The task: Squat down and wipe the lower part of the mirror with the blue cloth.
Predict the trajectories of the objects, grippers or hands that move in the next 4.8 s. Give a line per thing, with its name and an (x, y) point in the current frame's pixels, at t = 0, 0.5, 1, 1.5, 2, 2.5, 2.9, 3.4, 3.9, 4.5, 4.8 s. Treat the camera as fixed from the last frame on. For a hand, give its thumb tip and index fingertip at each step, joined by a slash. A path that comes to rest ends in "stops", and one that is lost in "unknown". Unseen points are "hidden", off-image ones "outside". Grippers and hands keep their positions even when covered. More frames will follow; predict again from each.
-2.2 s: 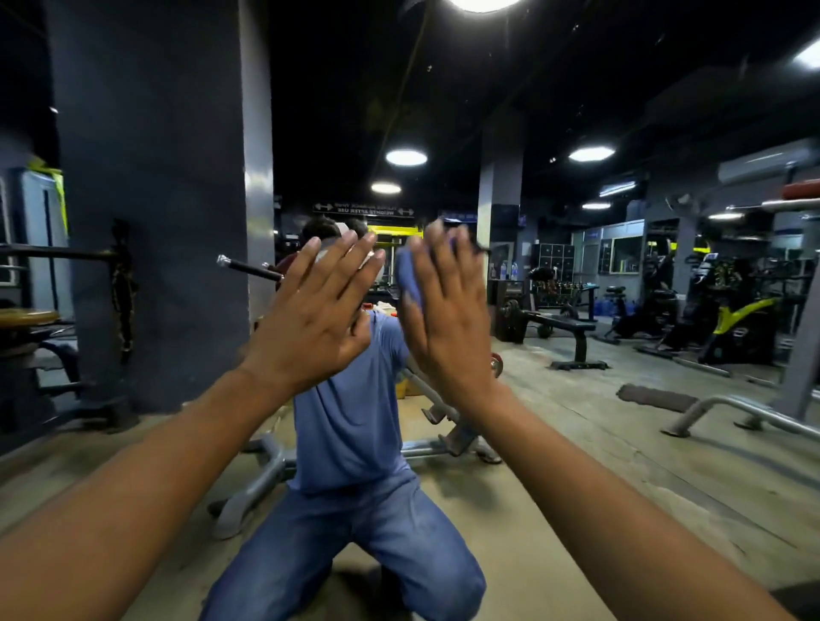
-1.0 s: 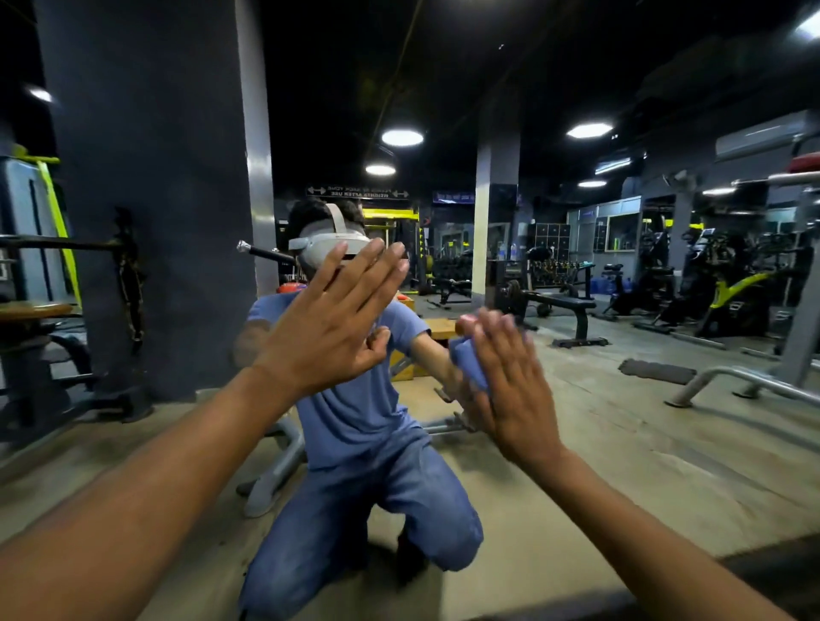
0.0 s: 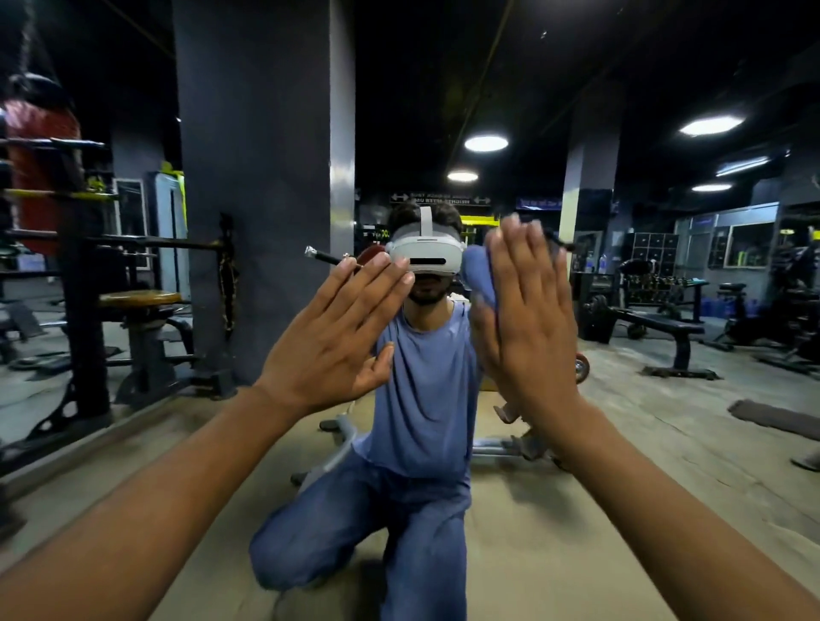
blue cloth: (479, 273) (454, 214) (367, 217) (306, 290) (388, 356) (346, 399) (292, 300) (238, 314) (225, 317) (211, 267) (187, 337)
left hand: (389, 334)/(398, 268) (310, 298)/(319, 230) (279, 272)/(268, 197) (270, 283)/(269, 213) (273, 298)/(268, 227) (285, 320)/(287, 250) (204, 325)/(194, 253) (202, 327)/(194, 258) (190, 327)/(187, 259) (99, 319)/(99, 255) (102, 322)/(94, 257)
right hand: (486, 293)/(510, 233) (458, 231)/(491, 172) (366, 237)/(399, 179) (308, 311)/(333, 257) (385, 376)/(418, 326) (349, 419)/(363, 364) (304, 326)/(313, 265) (268, 331)/(255, 268) (247, 334)/(231, 270) (223, 289)/(221, 224) (203, 353)/(193, 293)

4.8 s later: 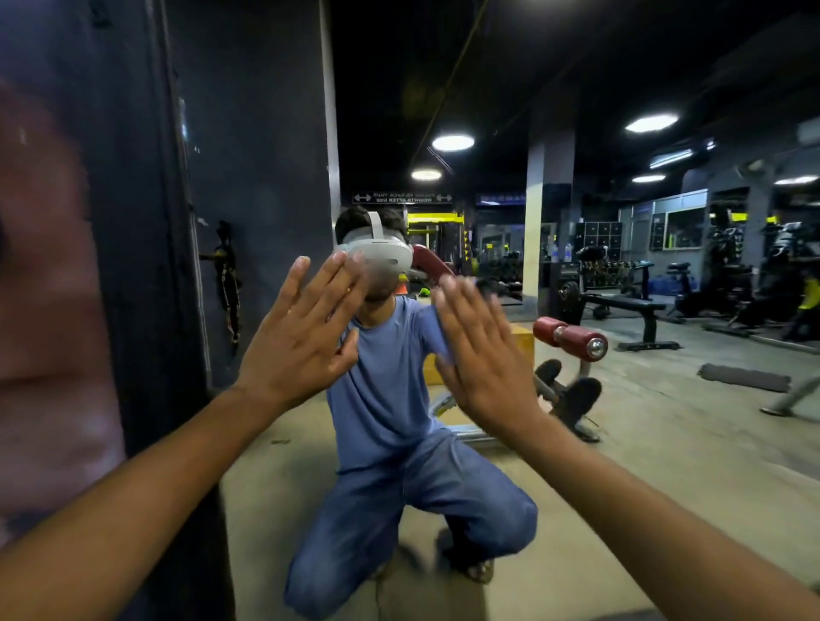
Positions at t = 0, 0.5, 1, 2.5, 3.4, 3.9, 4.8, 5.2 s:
blue cloth: (437, 330) (515, 419) (568, 298) (272, 156) (178, 145) (204, 262) (359, 199) (435, 254)
left hand: (352, 324)/(360, 264) (384, 352)/(400, 297) (384, 354)/(397, 299) (234, 253)/(229, 177) (192, 304)/(183, 237) (180, 352)/(162, 281) (218, 356)/(231, 286) (218, 350)/(229, 285)
right hand: (444, 345)/(450, 290) (518, 432)/(536, 386) (567, 312)/(602, 275) (280, 183)/(295, 116) (194, 173)/(190, 106) (229, 284)/(218, 221) (371, 217)/(377, 150) (441, 273)/(466, 219)

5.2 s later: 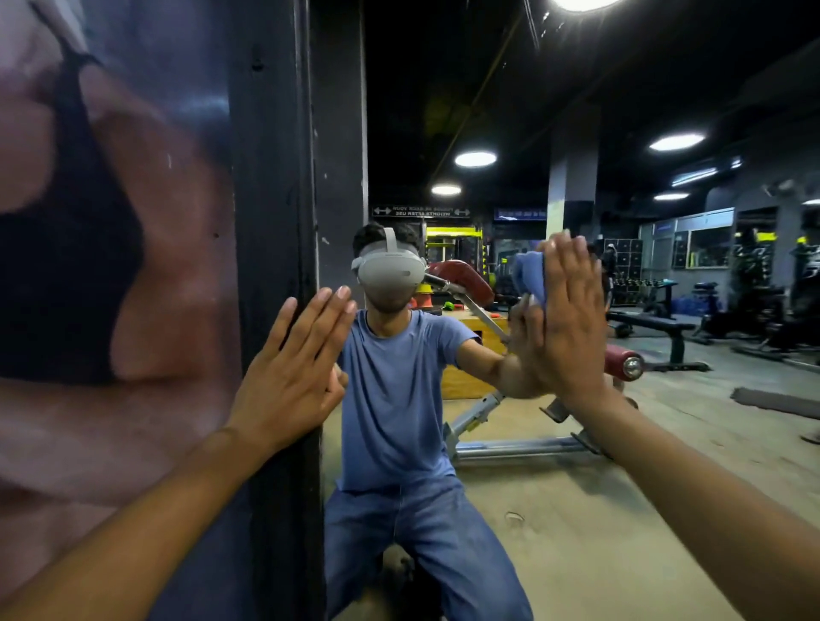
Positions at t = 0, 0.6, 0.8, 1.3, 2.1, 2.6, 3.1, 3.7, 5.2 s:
blue cloth: (532, 274) (366, 471) (368, 441) outside outside outside outside (489, 487) (579, 427)
left hand: (331, 358)/(344, 299) (325, 408)/(337, 358) (316, 452)/(331, 404) (308, 601)/(329, 538) outside outside outside (354, 529)/(392, 479) (437, 468)/(463, 425)
right hand: (537, 292)/(565, 243) (367, 522)/(335, 493) (374, 477)/(347, 451) outside outside/(374, 616) outside outside (490, 508)/(515, 469) (585, 446)/(615, 414)

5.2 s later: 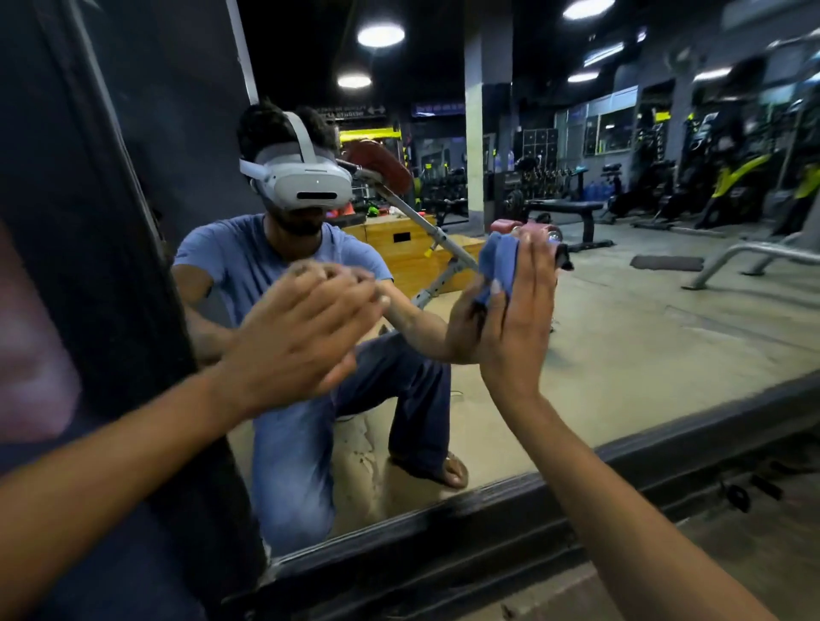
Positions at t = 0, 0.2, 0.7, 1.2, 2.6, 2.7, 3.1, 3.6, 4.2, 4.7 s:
blue cloth: (502, 264) (429, 289) (467, 233) (494, 210) (538, 395) (507, 340) (556, 275) (532, 252) (507, 394) (505, 532)
left hand: (347, 332)/(372, 280) (350, 263)/(378, 198) (350, 253)/(374, 190) (348, 223)/(362, 144) (445, 333)/(483, 283) (442, 317)/(474, 264) (438, 292)/(460, 233) (435, 292)/(453, 231) (432, 343)/(453, 283) (480, 522)/(469, 481)
right hand: (509, 282)/(538, 242) (429, 316)/(450, 269) (462, 251)/(502, 211) (499, 227)/(530, 190) (535, 405)/(566, 388) (504, 356)/(528, 329) (562, 286)/(588, 251) (539, 269)/(562, 232) (497, 417)/(525, 379) (501, 487)/(513, 506)

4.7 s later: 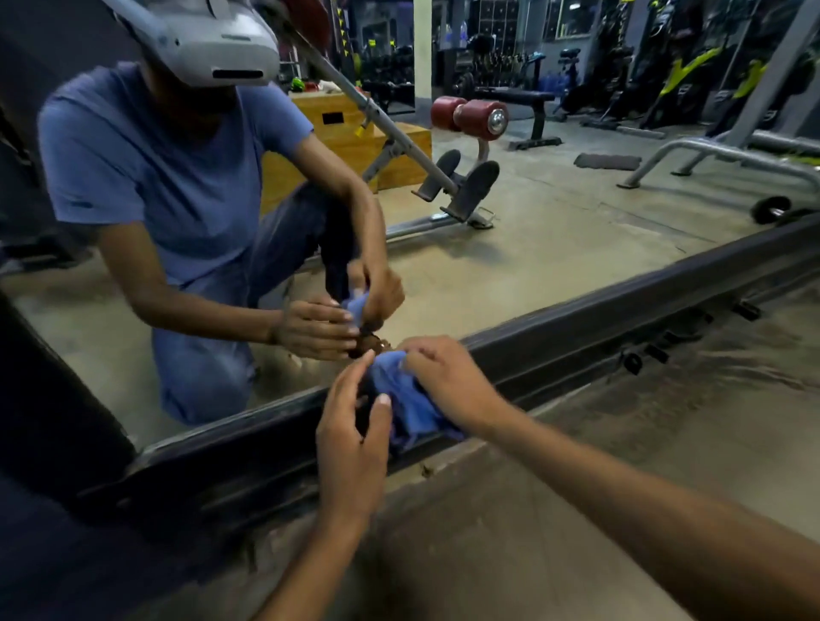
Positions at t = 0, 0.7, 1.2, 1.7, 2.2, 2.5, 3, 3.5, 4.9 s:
blue cloth: (407, 399) (425, 477) (430, 462) (419, 487) (423, 481) (426, 475) (426, 484) (439, 446) (378, 231)
left hand: (381, 392)/(373, 353) (404, 440)/(411, 442) (419, 463)/(401, 471) (422, 464)/(415, 452) (426, 461)/(417, 447) (414, 442)/(418, 448) (411, 447)/(399, 433) (419, 441)/(409, 438) (336, 209)/(369, 132)
right hand: (406, 357)/(417, 374) (400, 461)/(409, 431) (432, 405)/(438, 412) (426, 431)/(431, 411) (440, 423)/(448, 425) (448, 417)/(450, 415) (410, 474)/(430, 452) (437, 444)/(423, 434) (384, 238)/(405, 181)

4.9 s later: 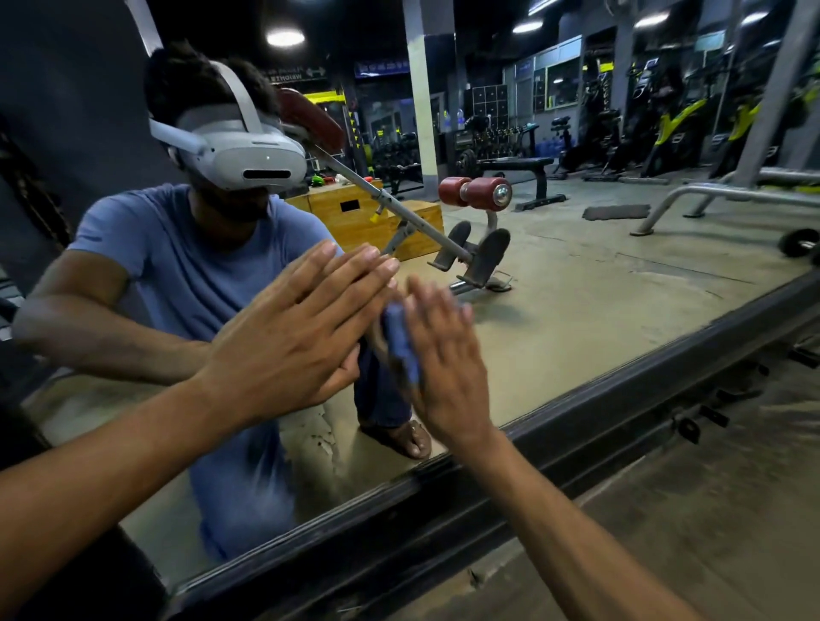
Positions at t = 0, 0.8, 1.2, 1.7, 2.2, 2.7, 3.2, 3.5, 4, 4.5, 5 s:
blue cloth: (401, 339) (417, 245) (417, 333) (480, 315) (459, 199) (479, 240) (482, 245) (470, 159) (521, 359) (579, 351) (592, 219)
left hand: (359, 328)/(386, 259) (352, 318)/(376, 243) (372, 327)/(397, 253) (376, 337)/(400, 264) (396, 231)/(418, 142) (393, 236)/(418, 146) (381, 233)/(417, 152) (441, 163)/(472, 69) (458, 260)/(495, 209) (467, 277)/(495, 207) (490, 236)/(501, 186)
right hand: (407, 343)/(423, 293) (413, 261)/(441, 197) (412, 352)/(436, 305) (479, 332)/(515, 304) (456, 227)/(494, 179) (475, 259)/(508, 212) (489, 254)/(498, 198) (473, 195)/(484, 129) (515, 369)/(537, 338) (573, 352)/(596, 344) (588, 230)/(622, 214)

